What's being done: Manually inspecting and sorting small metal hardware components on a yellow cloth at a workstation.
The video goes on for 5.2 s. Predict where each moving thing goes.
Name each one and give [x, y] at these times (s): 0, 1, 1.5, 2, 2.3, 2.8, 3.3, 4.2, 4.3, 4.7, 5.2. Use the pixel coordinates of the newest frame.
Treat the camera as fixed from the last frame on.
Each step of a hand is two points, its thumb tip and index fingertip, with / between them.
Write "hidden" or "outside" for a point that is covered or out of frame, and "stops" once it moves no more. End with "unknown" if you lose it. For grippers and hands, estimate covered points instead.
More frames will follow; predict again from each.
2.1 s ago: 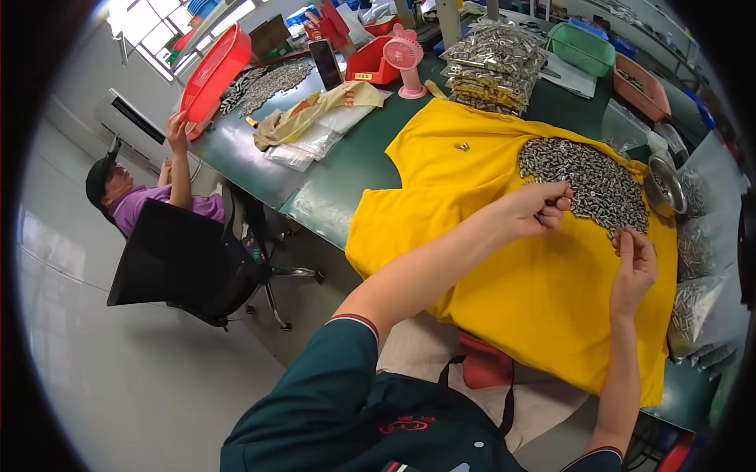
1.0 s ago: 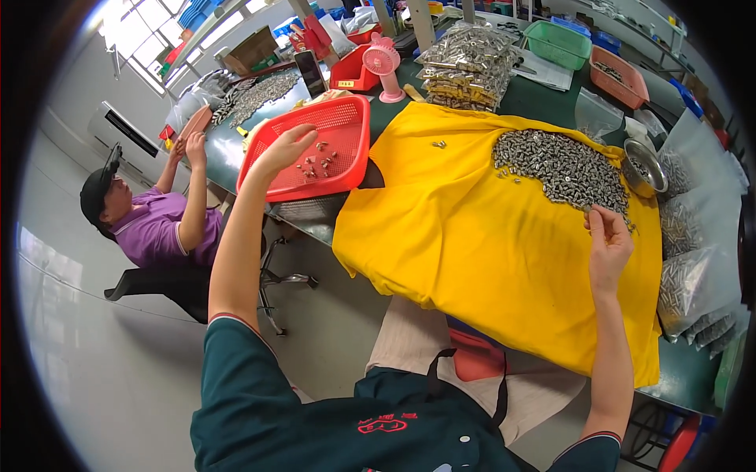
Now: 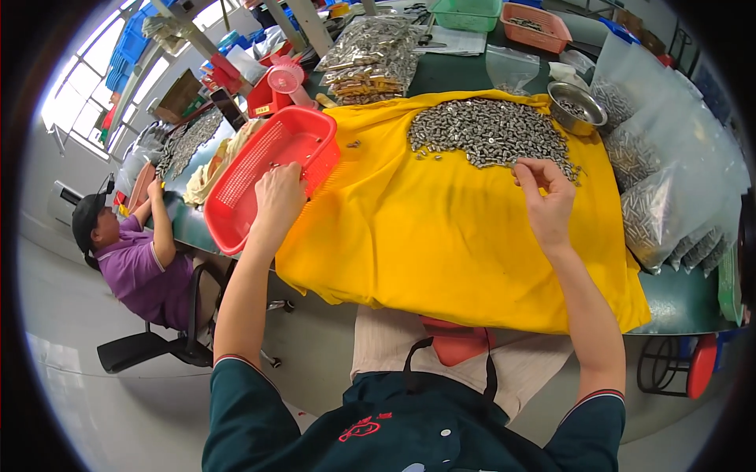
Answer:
thin pin gauge with gray handle: [517, 172] [506, 172] [503, 174] [500, 177] [505, 172] [500, 176] [510, 165] [506, 169] [506, 169] [500, 174] [497, 178]
small metal part: hidden hidden hidden hidden hidden hidden hidden hidden [455, 152] [480, 174] [480, 181]
left hand: [301, 184]/[292, 178] [467, 168]/[473, 162] [474, 174]/[478, 169] [474, 176]/[477, 171] [469, 164]/[477, 163] [474, 166]/[480, 173] [459, 154]/[464, 161] [431, 158]/[426, 157] [449, 159]/[449, 157] [472, 171]/[479, 167] [474, 179]/[480, 175]
right hand: [518, 167]/[517, 164] [514, 178]/[517, 172] [510, 179]/[513, 174] [507, 181]/[509, 176] [514, 176]/[514, 171] [506, 180]/[509, 175] [517, 171]/[516, 167] [516, 173]/[514, 170] [516, 173]/[514, 171] [511, 176]/[510, 173] [505, 179]/[505, 177]

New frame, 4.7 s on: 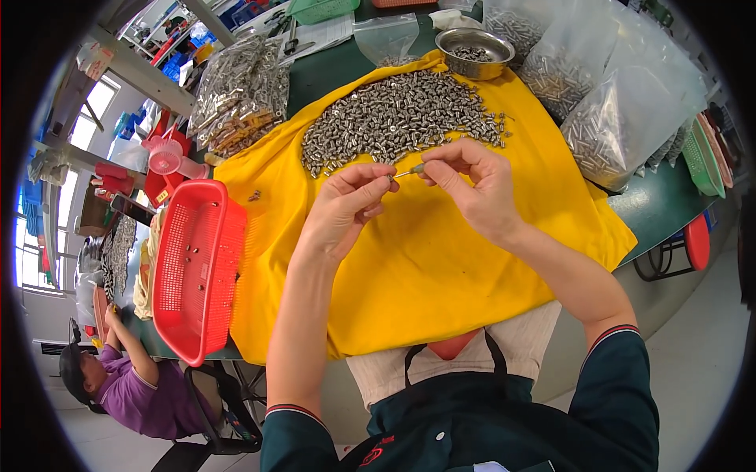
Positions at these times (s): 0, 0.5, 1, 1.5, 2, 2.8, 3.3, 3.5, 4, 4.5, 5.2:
thin pin gauge with gray handle: [412, 170] [411, 176] [416, 167] [411, 175] [408, 176] [424, 153] [419, 163] [413, 169] [410, 171] [415, 183] [415, 173]
small metal part: hidden hidden hidden hidden hidden hidden [385, 171] [391, 176] [396, 178] [397, 187] [401, 179]
left hand: [380, 180]/[387, 170] [386, 187]/[391, 178] [378, 175]/[388, 171] [377, 173]/[384, 179] [381, 175]/[383, 180] [327, 168]/[320, 170] [364, 169]/[370, 169] [378, 176]/[384, 171] [383, 176]/[386, 174] [378, 181]/[389, 177] [387, 176]/[388, 180]
right hand: [427, 168]/[425, 164] [420, 174]/[419, 171] [428, 165]/[427, 161] [422, 176]/[421, 170] [422, 172]/[419, 168] [435, 154]/[433, 152] [432, 163]/[428, 158] [425, 170]/[422, 164] [420, 169]/[418, 164] [425, 182]/[424, 177] [427, 175]/[424, 167]

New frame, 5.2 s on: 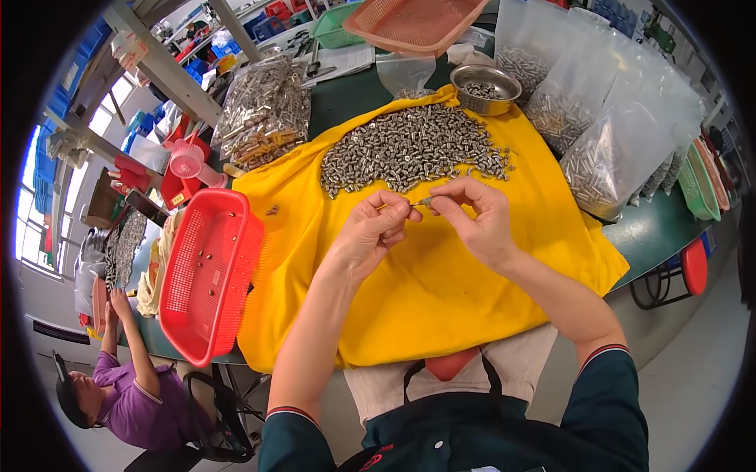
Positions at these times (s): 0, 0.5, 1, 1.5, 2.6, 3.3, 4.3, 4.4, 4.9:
red perforated plastic basket: [210, 274] [210, 274] [218, 265] [206, 270] [278, 9] outside [213, 250] [214, 250] [217, 256]
thin pin gauge with gray handle: [424, 202] [444, 178] [452, 180] [440, 178] [441, 171] [441, 172] [442, 174] [443, 174] [445, 167]
left hand: [398, 203]/[399, 206] [234, 204]/[241, 206] [169, 332]/[178, 325] [188, 344]/[186, 326] [208, 5]/[198, 5] outside [183, 317]/[183, 310] [181, 312]/[182, 307] [379, 194]/[375, 188]
right hand: [434, 204]/[432, 197] [455, 178]/[449, 175] [454, 178]/[451, 181] [438, 179]/[437, 180] [439, 174]/[441, 176] [442, 174]/[443, 175] [445, 171]/[443, 172] [446, 171]/[444, 172] [448, 166]/[447, 165]

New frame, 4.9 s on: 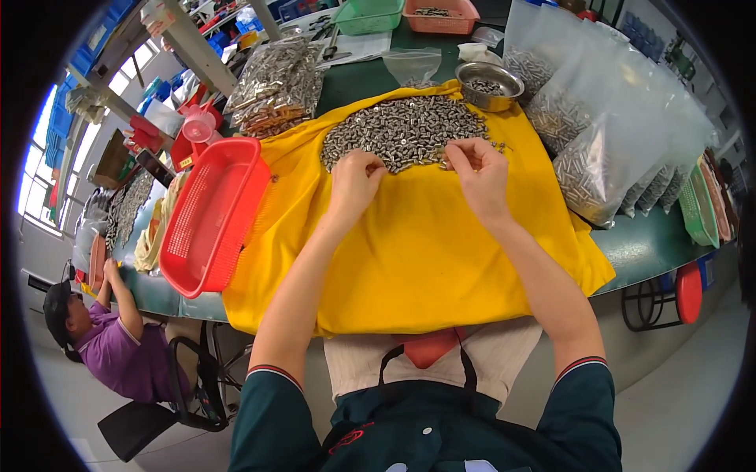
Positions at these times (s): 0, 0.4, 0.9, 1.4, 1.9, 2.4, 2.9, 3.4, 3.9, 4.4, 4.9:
thin pin gauge with gray handle: [444, 151] [430, 163] [427, 175] [425, 168] [419, 177] [420, 174] [419, 173] [420, 172] [427, 165] [434, 158] [429, 163]
left hand: [380, 171]/[376, 165] [395, 173]/[388, 165] [392, 184]/[386, 176] [397, 167]/[402, 169] [393, 167]/[400, 179] [395, 172]/[403, 173] [393, 169]/[398, 171] [390, 167]/[400, 168] [389, 167]/[393, 177] [377, 159]/[379, 165] [393, 178]/[387, 176]
right hand: [447, 150]/[446, 150] [436, 169]/[437, 166] [430, 178]/[432, 175] [435, 171]/[437, 165] [426, 180]/[428, 174] [428, 178]/[430, 173] [426, 178]/[426, 171] [433, 175]/[432, 169] unknown

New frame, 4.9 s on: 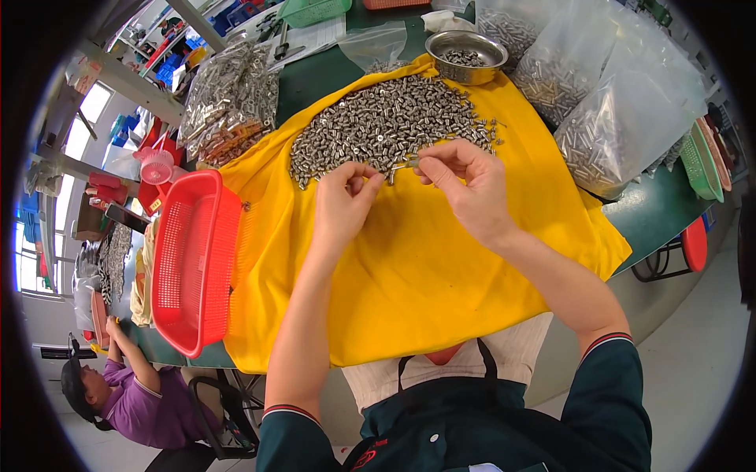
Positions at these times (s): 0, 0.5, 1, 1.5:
thin pin gauge with gray handle: [411, 164] [406, 179] [403, 181] [408, 172]
left hand: [372, 183]/[365, 182] [376, 186]/[379, 181] [375, 187]/[376, 186] [372, 178]/[379, 176]
right hand: [424, 163]/[421, 162] [416, 177]/[416, 174] [413, 182]/[411, 177] [423, 168]/[424, 166]

